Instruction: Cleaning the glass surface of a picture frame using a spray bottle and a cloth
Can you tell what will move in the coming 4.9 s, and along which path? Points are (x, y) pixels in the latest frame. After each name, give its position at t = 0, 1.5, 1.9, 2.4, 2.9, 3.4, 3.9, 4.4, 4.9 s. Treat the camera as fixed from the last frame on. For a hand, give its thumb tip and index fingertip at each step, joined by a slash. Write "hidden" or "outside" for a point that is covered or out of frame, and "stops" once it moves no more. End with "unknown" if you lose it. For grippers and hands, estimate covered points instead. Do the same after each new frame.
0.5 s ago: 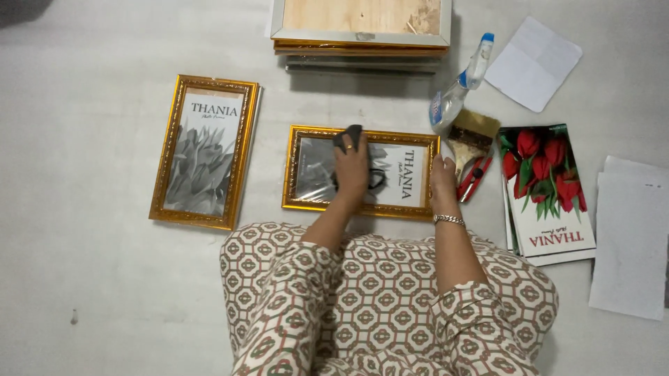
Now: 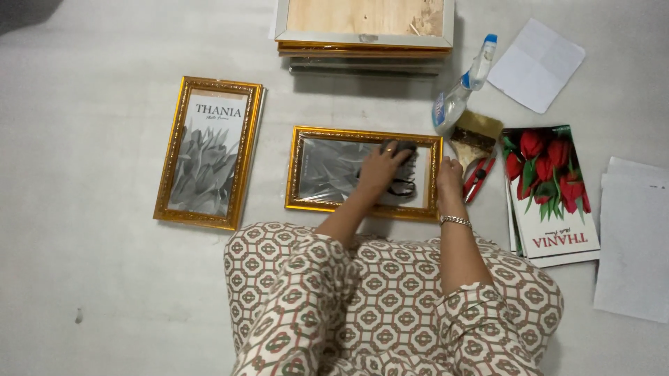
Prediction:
dark cleaning cloth: (395, 165) (316, 173) (338, 173) (413, 186) (309, 175) (415, 191) (301, 185) (395, 193) (359, 177)
left hand: (396, 160)/(409, 151) (314, 167)/(328, 156) (338, 171)/(351, 156) (410, 184)/(426, 175) (307, 173)/(321, 164) (421, 201)/(434, 182) (296, 190)/(312, 180) (401, 207)/(410, 190) (363, 183)/(375, 173)
right hand: (446, 155)/(452, 159) (438, 156)/(451, 158) (433, 155)/(448, 156) (445, 153)/(450, 157) (434, 155)/(447, 155) (439, 158)/(452, 155) stops

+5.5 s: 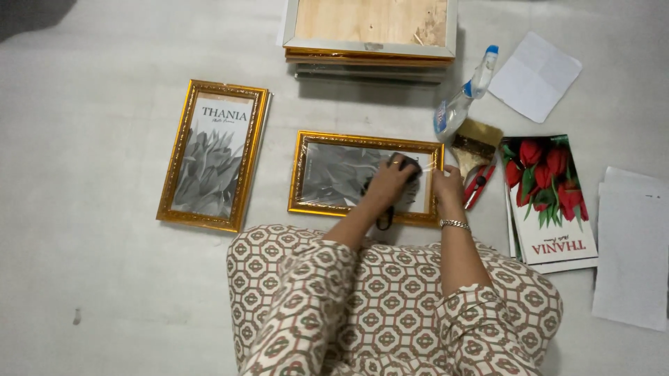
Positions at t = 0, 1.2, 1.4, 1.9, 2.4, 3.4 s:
dark cleaning cloth: (399, 175) (399, 156) (425, 161) (308, 144) (416, 155) (303, 189)
left hand: (402, 187)/(413, 170) (407, 160)/(414, 142) (432, 165)/(443, 152) (308, 140)/(313, 127) (426, 157)/(433, 146) (298, 190)/(305, 177)

